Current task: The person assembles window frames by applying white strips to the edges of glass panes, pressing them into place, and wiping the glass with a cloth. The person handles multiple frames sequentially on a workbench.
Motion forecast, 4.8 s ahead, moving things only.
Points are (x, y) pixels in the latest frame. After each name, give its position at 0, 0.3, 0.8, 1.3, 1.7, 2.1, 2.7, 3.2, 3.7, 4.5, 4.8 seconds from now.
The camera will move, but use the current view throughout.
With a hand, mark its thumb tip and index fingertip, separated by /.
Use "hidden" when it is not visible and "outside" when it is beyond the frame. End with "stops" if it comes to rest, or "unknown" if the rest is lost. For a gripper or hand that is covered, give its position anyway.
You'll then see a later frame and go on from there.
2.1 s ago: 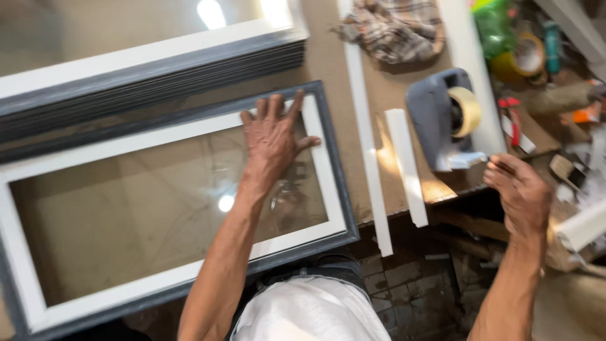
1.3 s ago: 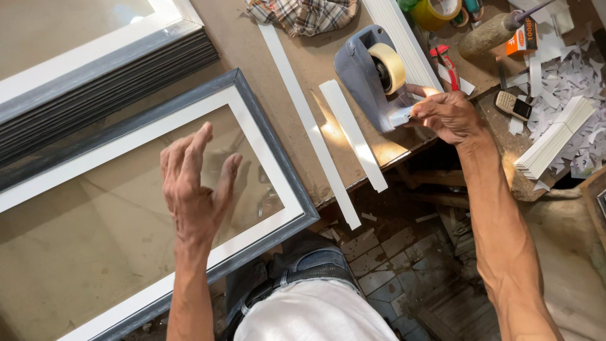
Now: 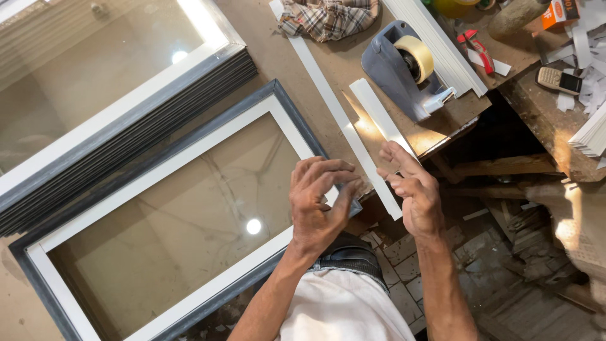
piece of clear tape: (371, 176) (335, 184) (337, 215) (336, 224) (332, 224) (330, 222) (321, 216) hidden hidden hidden hidden
piece of clear tape: hidden hidden hidden hidden hidden hidden hidden hidden hidden (393, 119) (255, 187)
left hand: (357, 183)/(355, 177) (334, 191)/(333, 186) (304, 222)/(318, 202) (308, 231)/(322, 207) (308, 230)/(323, 207) (303, 227)/(327, 220) (309, 224)/(313, 220) (318, 221)/(310, 211) (323, 216)/(308, 201) (299, 237)/(290, 224) (250, 221)/(234, 202)
right hand: (399, 189)/(384, 153) (352, 197)/(349, 185) (359, 222)/(360, 205) (349, 248)/(348, 226) (340, 249)/(335, 232) (343, 247)/(337, 229) (393, 257)/(393, 238) (454, 123)/(457, 111) (429, 97)/(427, 97) (417, 137)/(406, 138) (299, 198)/(296, 211)

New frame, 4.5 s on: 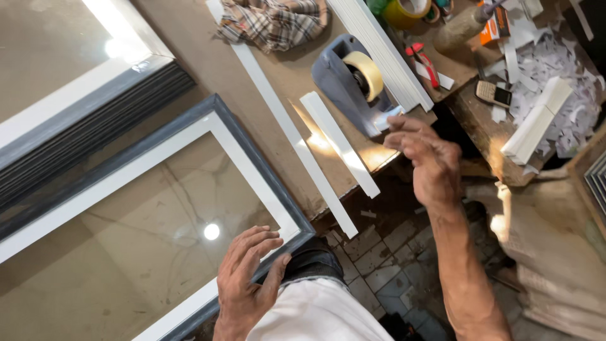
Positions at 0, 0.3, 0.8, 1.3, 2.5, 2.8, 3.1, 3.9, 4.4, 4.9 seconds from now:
piece of clear tape: (388, 133) (248, 203) outside outside outside outside outside outside hidden hidden
left hand: (293, 254)/(284, 241) (243, 242)/(226, 222) outside outside outside outside outside outside outside outside
right hand: (411, 152)/(400, 153) (297, 217)/(292, 229) (38, 276)/(42, 244) outside outside outside outside outside outside outside

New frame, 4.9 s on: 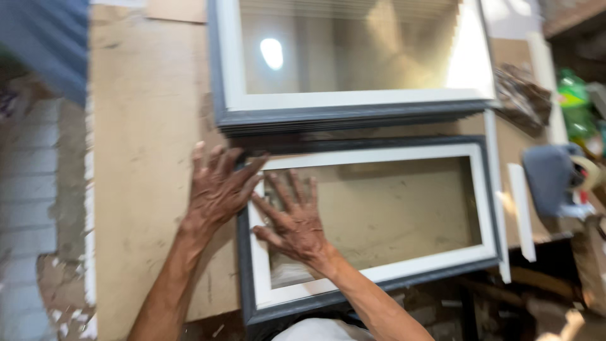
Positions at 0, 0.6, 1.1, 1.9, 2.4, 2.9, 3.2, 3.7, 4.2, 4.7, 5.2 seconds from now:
piece of clear tape: hidden hidden hidden hidden (560, 211) (505, 202) (318, 267) (189, 298) (183, 295) (204, 285) (211, 278)
left hand: (256, 178)/(261, 153) (249, 176)/(239, 149) unknown
right hand: (252, 232)/(252, 194) (526, 227)/(536, 215) (597, 194)/(578, 198) (581, 204)/(576, 202) (565, 213)/(563, 209) (535, 212)/(516, 204) (364, 268)/(334, 260) (236, 271)/(193, 283) (221, 250)/(200, 230) (220, 265)/(190, 263) (221, 267)/(190, 266)

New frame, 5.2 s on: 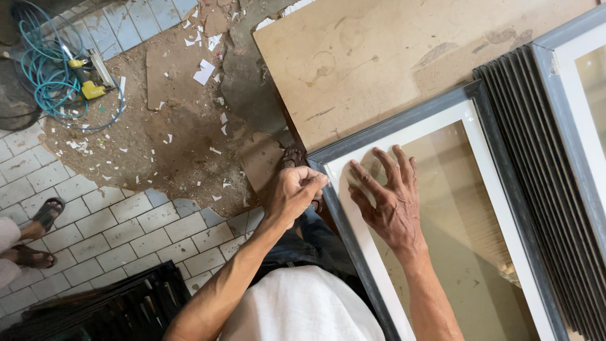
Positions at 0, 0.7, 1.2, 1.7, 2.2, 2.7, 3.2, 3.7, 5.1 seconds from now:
gray glazed frame with white strips: (454, 256) (454, 256) (454, 256) (454, 256) (454, 256) (454, 256) (483, 303) (472, 314) outside
piece of clear tape: (327, 177) (324, 177) (334, 164) hidden hidden hidden hidden hidden hidden
left hand: (324, 177)/(324, 181) (321, 181)/(321, 183) (340, 168)/(339, 142) (339, 171)/(337, 142) (340, 171)/(342, 141) (341, 172)/(343, 142) (364, 171)/(368, 148) (360, 141)/(355, 121) outside
right hand: (352, 191)/(351, 164) (338, 181)/(352, 166) (339, 184)/(357, 162) (334, 189)/(357, 163) (328, 187)/(361, 160) (316, 186)/(377, 145) outside outside outside

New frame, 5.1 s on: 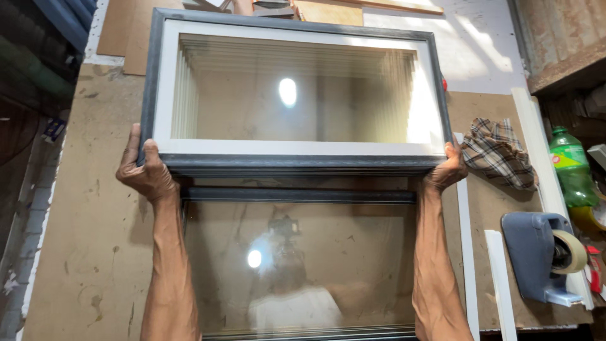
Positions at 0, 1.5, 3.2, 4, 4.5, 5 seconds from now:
plaid cloth: (497, 153) (497, 153) (546, 193) (381, 232) (201, 252) (394, 225)
left hand: (152, 144)/(135, 124) (183, 253)/(173, 238) outside (168, 231)/(157, 225) stops
right hand: (454, 148)/(453, 134) (556, 303)/(555, 295) (582, 230)/(578, 212) (371, 265)/(373, 215) (209, 280)/(196, 230) (388, 251)/(389, 204)

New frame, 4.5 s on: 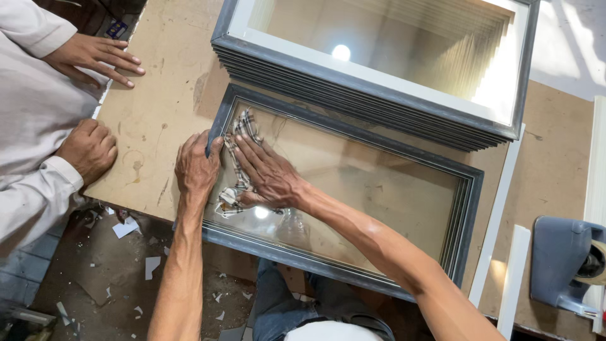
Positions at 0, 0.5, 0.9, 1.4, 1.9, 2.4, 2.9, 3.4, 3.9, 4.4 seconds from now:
plaid cloth: (241, 166) (428, 196) (253, 153) (264, 154) (322, 233) (214, 180) (313, 150) (319, 157) (387, 159) (441, 259)
left hand: (216, 141)/(205, 135) (216, 146)/(205, 137) (204, 145)/(211, 139) (200, 146)/(206, 136) (203, 142)/(220, 138) (185, 141)/(207, 132) (226, 149)/(217, 134) (210, 145)/(210, 137) (233, 147)/(224, 134) (223, 146)/(222, 132)
right hand: (240, 194)/(240, 148) (413, 220)/(428, 175) (259, 172)/(255, 125) (271, 175)/(264, 133) (332, 257)/(329, 217) (215, 219)/(217, 176) (315, 169)/(323, 136) (318, 184)/(319, 139) (373, 185)/(376, 154) (421, 273)/(424, 276)

